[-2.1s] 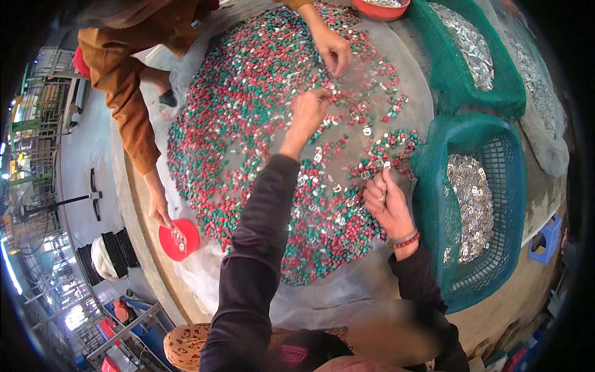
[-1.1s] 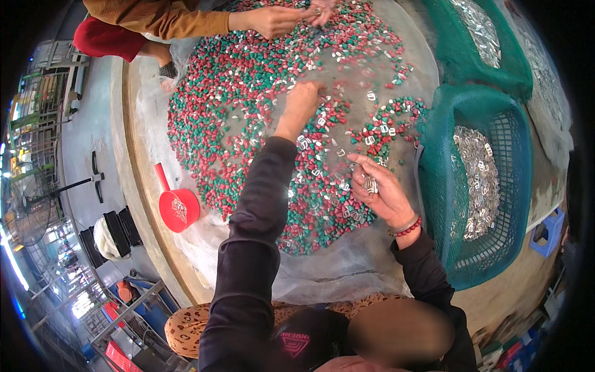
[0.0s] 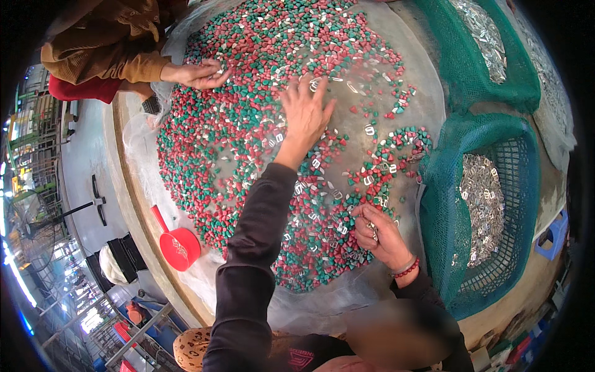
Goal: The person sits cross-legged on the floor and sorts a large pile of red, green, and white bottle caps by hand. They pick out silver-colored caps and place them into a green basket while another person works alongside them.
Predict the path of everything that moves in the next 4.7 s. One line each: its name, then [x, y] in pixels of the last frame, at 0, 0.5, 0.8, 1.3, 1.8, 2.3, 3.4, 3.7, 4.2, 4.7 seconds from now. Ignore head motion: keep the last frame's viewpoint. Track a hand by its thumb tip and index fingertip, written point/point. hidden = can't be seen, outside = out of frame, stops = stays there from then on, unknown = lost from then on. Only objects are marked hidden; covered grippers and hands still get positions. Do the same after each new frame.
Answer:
bunch of silver metal buckles: [374, 231] [376, 231] [377, 232] [382, 231] [371, 216] hidden hidden hidden hidden hidden
left hand: [330, 103]/[322, 84] [336, 81]/[337, 68] [334, 78]/[333, 72] [349, 96]/[349, 90] [372, 199]/[384, 186] [234, 271]/[261, 256] [318, 180]/[321, 171] [269, 213]/[275, 209] [301, 222]/[296, 218] [309, 221]/[306, 213]
right hand: [368, 209]/[356, 215] [371, 209]/[362, 216] [372, 209]/[362, 217] [376, 210]/[367, 215] [385, 196]/[366, 190] [533, 90]/[530, 73] [367, 190]/[363, 181] [344, 206]/[337, 198] [398, 173]/[397, 158] [524, 130]/[527, 88]

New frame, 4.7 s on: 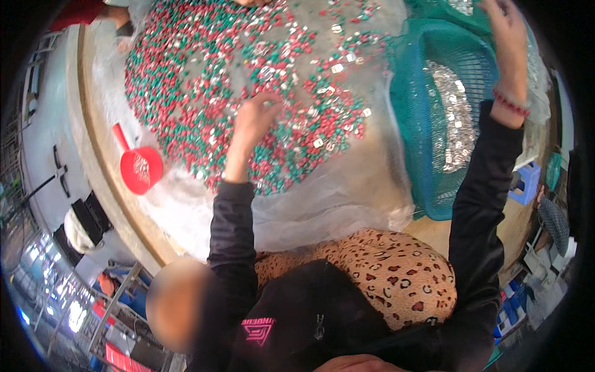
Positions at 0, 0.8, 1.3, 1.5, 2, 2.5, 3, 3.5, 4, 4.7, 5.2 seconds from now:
bunch of silver metal buckles: hidden hidden [294, 79] [298, 71] [307, 51] hidden hidden hidden hidden hidden hidden
left hand: [279, 107]/[276, 102] [315, 76]/[312, 75] [293, 63]/[306, 63] [340, 54]/[344, 53] [309, 44]/[314, 43] [249, 71]/[254, 75] [301, 80]/[306, 84] [289, 79]/[291, 84] [254, 74]/[253, 72] [254, 59]/[256, 68] [312, 118]/[312, 104]
right hand: [467, 0]/outside [343, 71]/[340, 61] [340, 78]/[341, 72] [343, 92]/[342, 89] [376, 90]/[371, 86] [374, 60]/[379, 55] [335, 71]/[336, 79] [404, 31]/[406, 33] [356, 8]/[348, 4] [366, 80]/[356, 77] [338, 110]/[334, 101]

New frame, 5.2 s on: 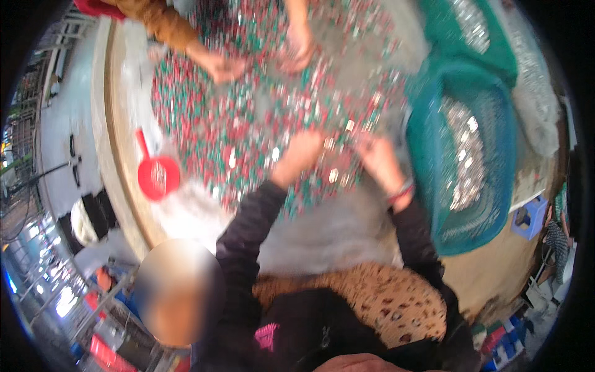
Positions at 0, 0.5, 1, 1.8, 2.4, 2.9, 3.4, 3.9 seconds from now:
bunch of silver metal buckles: hidden hidden hidden [367, 144] [403, 152] [398, 158] [394, 163] hidden
left hand: [330, 149]/[330, 135] [311, 122]/[310, 123] [288, 100]/[292, 110] [290, 101]/[285, 98] [305, 151]/[305, 145] [293, 140]/[288, 140] [354, 149]/[356, 150] [305, 97]/[313, 97]
right hand: [355, 145]/[352, 135] [339, 142]/[337, 143] [367, 131]/[362, 137] [349, 140]/[346, 132] [386, 144]/[385, 138] [385, 155]/[391, 145] [392, 153]/[392, 151] [376, 132]/[377, 132]

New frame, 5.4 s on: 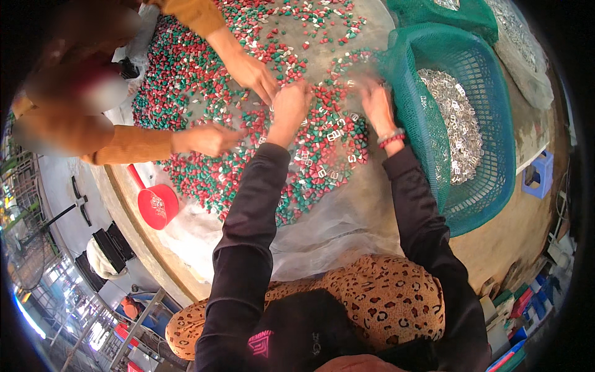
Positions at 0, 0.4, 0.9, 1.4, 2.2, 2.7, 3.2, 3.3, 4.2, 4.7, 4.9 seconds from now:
bunch of silver metal buckles: hidden hidden [296, 116] hidden hidden hidden hidden [292, 127] hidden hidden hidden
bunch of silver metal buckles: hidden hidden hidden hidden [386, 110] [390, 87] [383, 98] [382, 101] [364, 132] [355, 141] [357, 138]
left hand: [315, 96]/[308, 89] [272, 113]/[277, 117] [300, 96]/[314, 95] [302, 82]/[306, 92] [335, 108]/[332, 100] [332, 118]/[333, 109] [320, 112]/[321, 111] [297, 108]/[301, 110] [419, 2]/[406, 6] [363, 67]/[360, 62] [364, 67]/[363, 63]
right hand: [354, 83]/[359, 75] [348, 89]/[352, 88] outside [360, 122]/[361, 114] [385, 95]/[382, 98] [387, 89]/[393, 80] [359, 90]/[363, 86] [353, 90]/[352, 90] [362, 114]/[364, 128] [347, 124]/[352, 144] [348, 122]/[355, 142]

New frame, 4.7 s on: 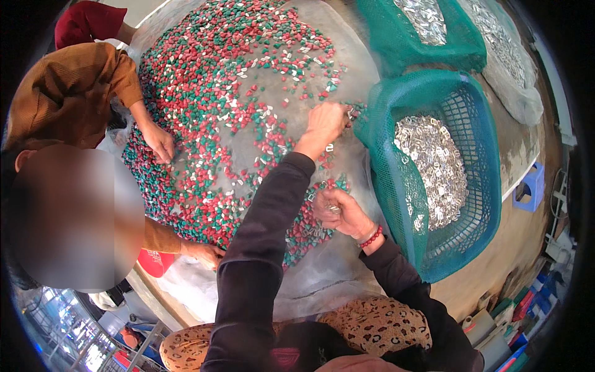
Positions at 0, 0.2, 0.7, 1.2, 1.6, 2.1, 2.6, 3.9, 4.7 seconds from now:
bunch of silver metal buckles: [334, 208] [336, 204] [341, 198] [340, 197] [338, 199] [341, 185] [356, 190] [356, 185] hidden
left hand: [345, 120]/[342, 114] [346, 119]/[345, 114] [347, 121]/[350, 117] [344, 124]/[344, 116] [311, 127]/[312, 115] [317, 129]/[314, 121] [355, 66]/[347, 51] [318, 186]/[314, 180] [276, 178]/[273, 174]
right hand: [326, 191]/[331, 212] [328, 188]/[334, 208] [346, 170]/[337, 181] [335, 183]/[329, 186] [331, 184]/[321, 188] [366, 159]/[326, 155] [352, 171]/[340, 161] [335, 184]/[337, 182] [338, 186]/[329, 184]

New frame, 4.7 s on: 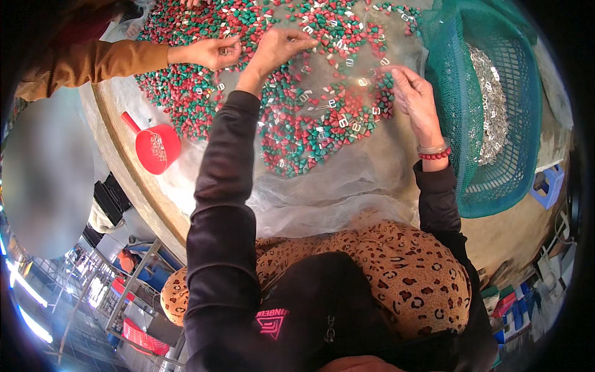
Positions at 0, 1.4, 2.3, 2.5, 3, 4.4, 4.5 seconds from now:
bunch of silver metal buckles: hidden [253, 91] [255, 83] [289, 85] [373, 99] [138, 152] [156, 147]
left hand: [319, 56]/[315, 54] [256, 52]/[255, 74] [251, 55]/[266, 66] [257, 45]/[263, 65] [368, 84]/[364, 78] [122, 154]/[131, 150] [127, 142]/[130, 142]
right hand: [394, 72]/[383, 69] [354, 89]/[354, 84] unknown

